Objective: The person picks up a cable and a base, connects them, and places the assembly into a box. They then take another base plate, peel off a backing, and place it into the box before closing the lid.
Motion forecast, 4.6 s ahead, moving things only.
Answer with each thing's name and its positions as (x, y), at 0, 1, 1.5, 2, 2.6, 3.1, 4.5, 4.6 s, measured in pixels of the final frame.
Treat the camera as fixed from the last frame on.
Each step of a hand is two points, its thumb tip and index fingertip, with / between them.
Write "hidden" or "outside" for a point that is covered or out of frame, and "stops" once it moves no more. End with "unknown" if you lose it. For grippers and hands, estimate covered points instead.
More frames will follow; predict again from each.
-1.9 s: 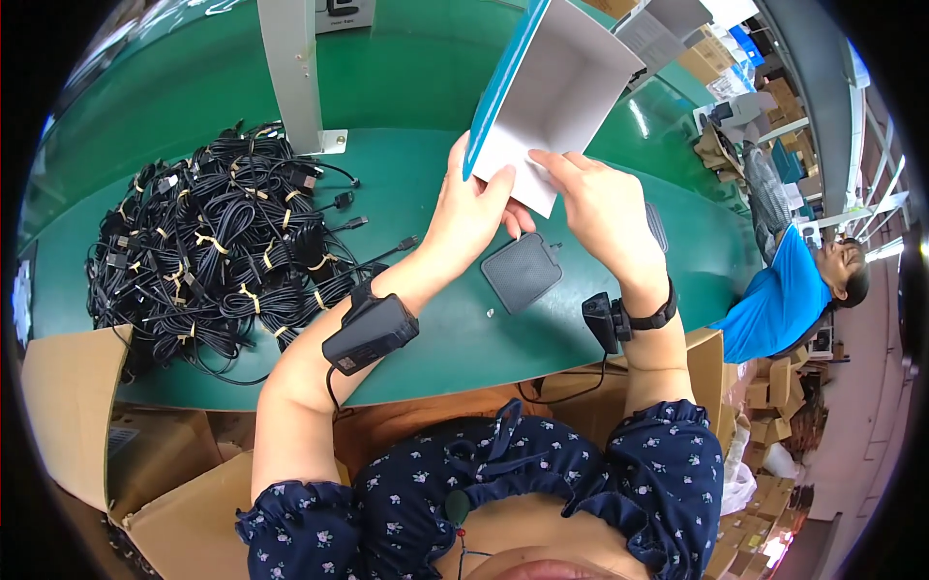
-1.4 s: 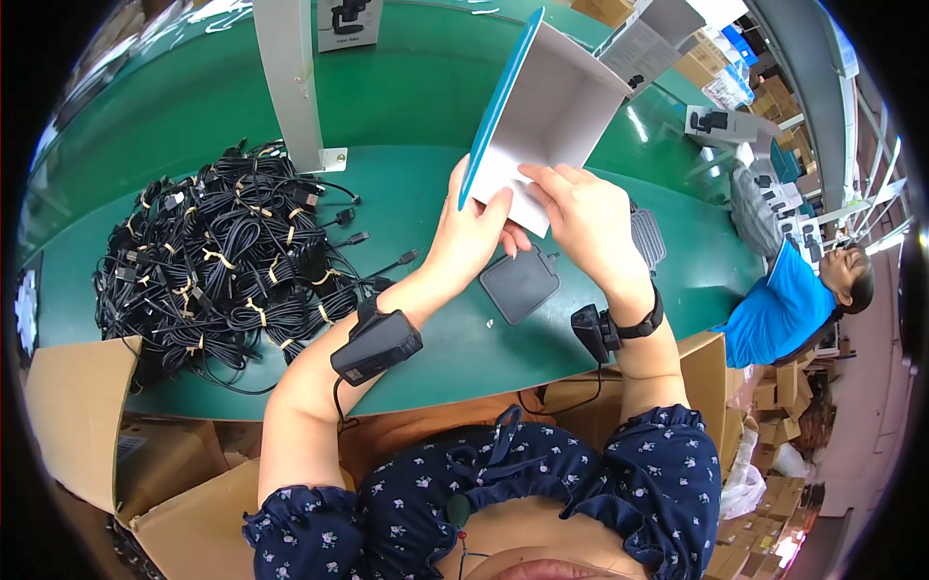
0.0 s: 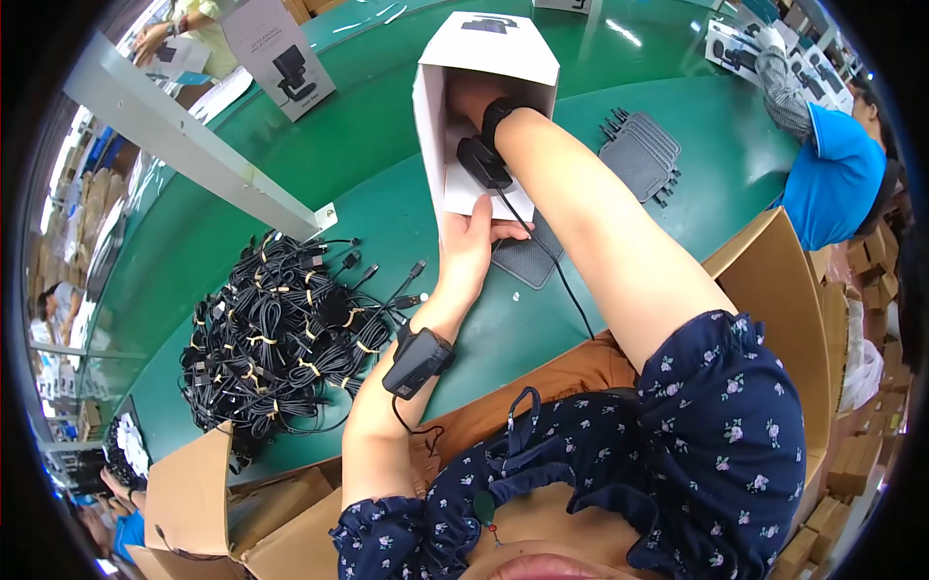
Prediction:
white microphone packaging box: (483, 113) (486, 142) (513, 109) (478, 61) outside stops
black rounded rectangular plate: (528, 254) (528, 254) (528, 254) (528, 254) (528, 254) (535, 249) (555, 223) (550, 220)
left hand: (486, 190)/(507, 191) (498, 196)/(518, 195) (495, 189)/(474, 156) (454, 177)/(455, 154) (497, 219)/(494, 197) (545, 282)/(519, 211) (537, 231)/(538, 214) (536, 228)/(538, 211)
right hand: (446, 84)/(445, 70) (471, 119)/(475, 114) (474, 121)/(471, 122) (514, 148)/(496, 128) (528, 146)/(514, 132) (543, 300)/(513, 245) (577, 219)/(561, 210) (574, 214)/(560, 204)

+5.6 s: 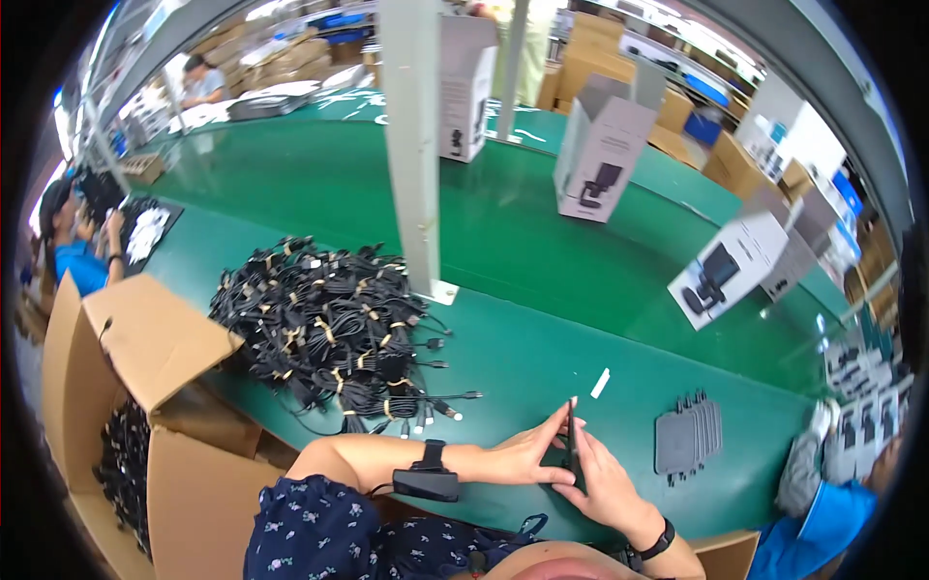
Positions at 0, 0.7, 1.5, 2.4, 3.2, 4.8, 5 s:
black rounded rectangular plate: (570, 441) (572, 439) (583, 428) (604, 410) (601, 412) (597, 436) (592, 422)
left hand: (571, 484)/(572, 399) (568, 486)/(578, 402) (569, 431)/(576, 430) (574, 447)/(582, 429) (574, 448)/(579, 435) (567, 440)/(577, 426) (564, 436)/(571, 419)
right hand: (566, 483)/(585, 423) (577, 466)/(586, 418) (591, 448)/(593, 443) (611, 428)/(603, 427) (607, 429)/(599, 428) (605, 447)/(596, 442) (606, 440)/(598, 430)

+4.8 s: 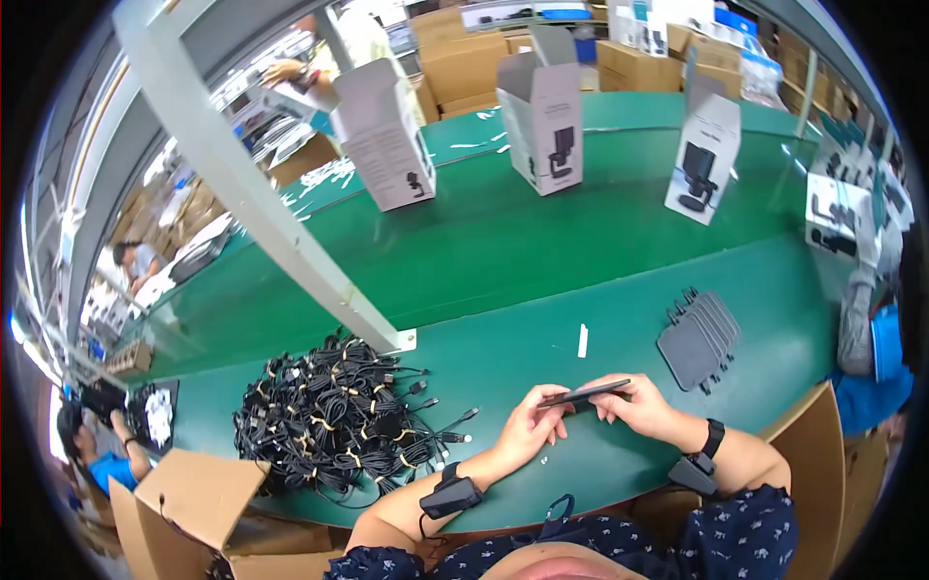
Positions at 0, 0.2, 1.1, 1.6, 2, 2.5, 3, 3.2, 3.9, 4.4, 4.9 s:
black rounded rectangular plate: (584, 393) (570, 383) (566, 391) (584, 375) (552, 396) (577, 366) (555, 379) (562, 370) (551, 388) (565, 371) (573, 369)
left hand: (563, 409)/(567, 392) (558, 408)/(557, 389) (551, 408)/(543, 375) (548, 410)/(539, 375) (547, 409)/(539, 375) (543, 410)/(534, 377) (540, 411)/(533, 379) (540, 411)/(532, 375) (537, 412)/(526, 374) (541, 413)/(530, 375) (547, 414)/(536, 376)
right hand: (597, 398)/(587, 398) (594, 391)/(583, 387) (582, 407)/(580, 399) (595, 381)/(587, 368) (577, 409)/(574, 398) (587, 379)/(581, 371) (581, 388)/(569, 373) (585, 373)/(580, 368) (565, 403)/(569, 394) (586, 385)/(574, 368) (602, 380)/(587, 367)

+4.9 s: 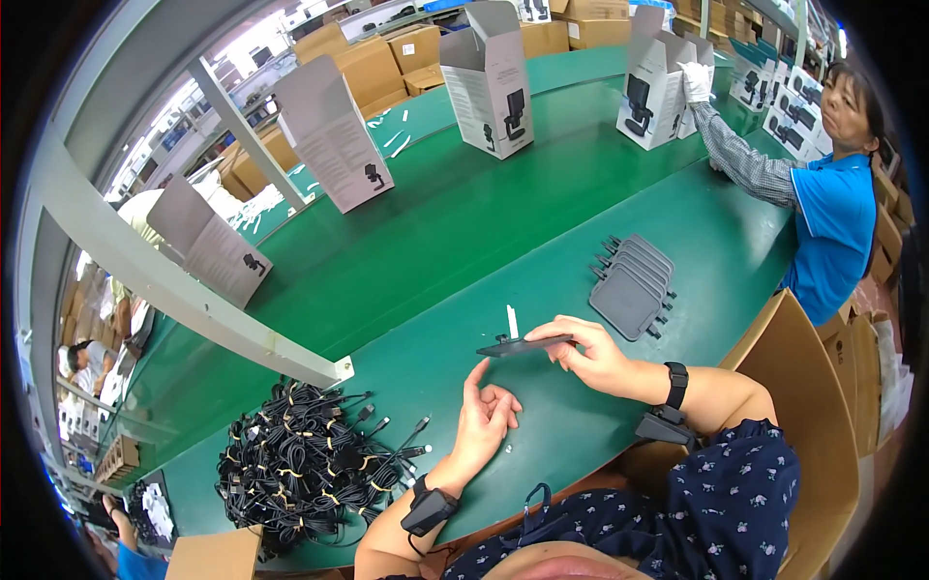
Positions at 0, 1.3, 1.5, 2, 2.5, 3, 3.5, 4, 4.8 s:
black rounded rectangular plate: (523, 345) (535, 347) (531, 368) (544, 331) (536, 366) (545, 333) (526, 360) (522, 360) (523, 368)
left hand: (512, 397)/(490, 362) (522, 390)/(503, 352) (522, 390)/(504, 352) (523, 387)/(506, 353) (526, 392)/(513, 351) (522, 388)/(508, 355) (522, 390)/(509, 356) (521, 389)/(509, 372) unknown
right hand: (556, 348)/(537, 339) (560, 346)/(545, 339) (560, 361)/(539, 351) (564, 328)/(560, 329) (562, 358)/(543, 357) (561, 332)/(552, 328) (553, 362)/(552, 359) (549, 355)/(561, 352) (547, 367)/(547, 356)

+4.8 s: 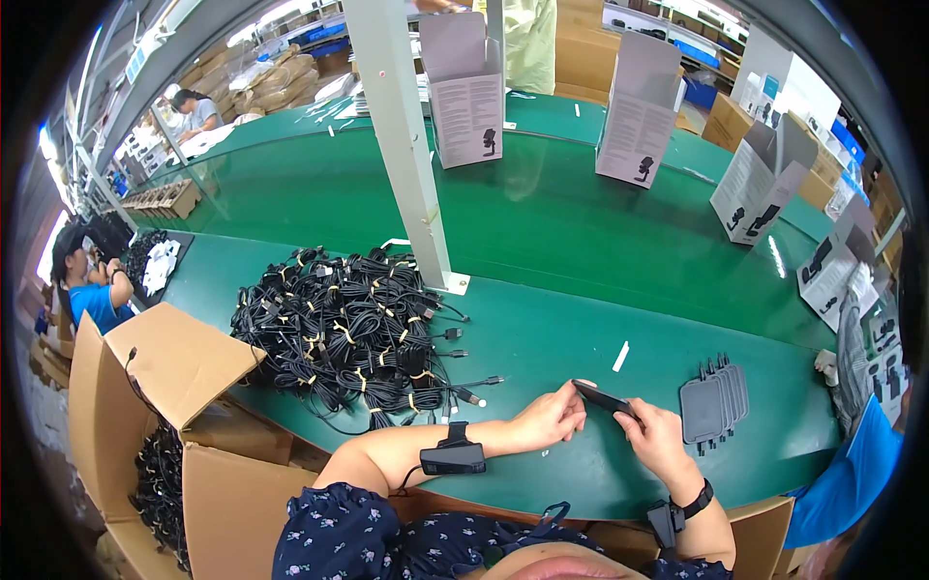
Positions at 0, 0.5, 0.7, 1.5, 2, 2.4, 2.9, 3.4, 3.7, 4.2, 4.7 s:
black rounded rectangular plate: (604, 400) (602, 399) (599, 400) (596, 405) (596, 405) (594, 407) (597, 424) (587, 403) (584, 402) (595, 393) (595, 399)
right hand: (623, 415)/(628, 406) (619, 416)/(627, 406) (617, 417)/(625, 408) (615, 419)/(614, 408) (615, 422)/(614, 409) (617, 421)/(613, 409) (603, 430)/(598, 420) (611, 418)/(613, 398) (615, 415)/(617, 400) (623, 407)/(627, 400) (596, 435)/(620, 434)

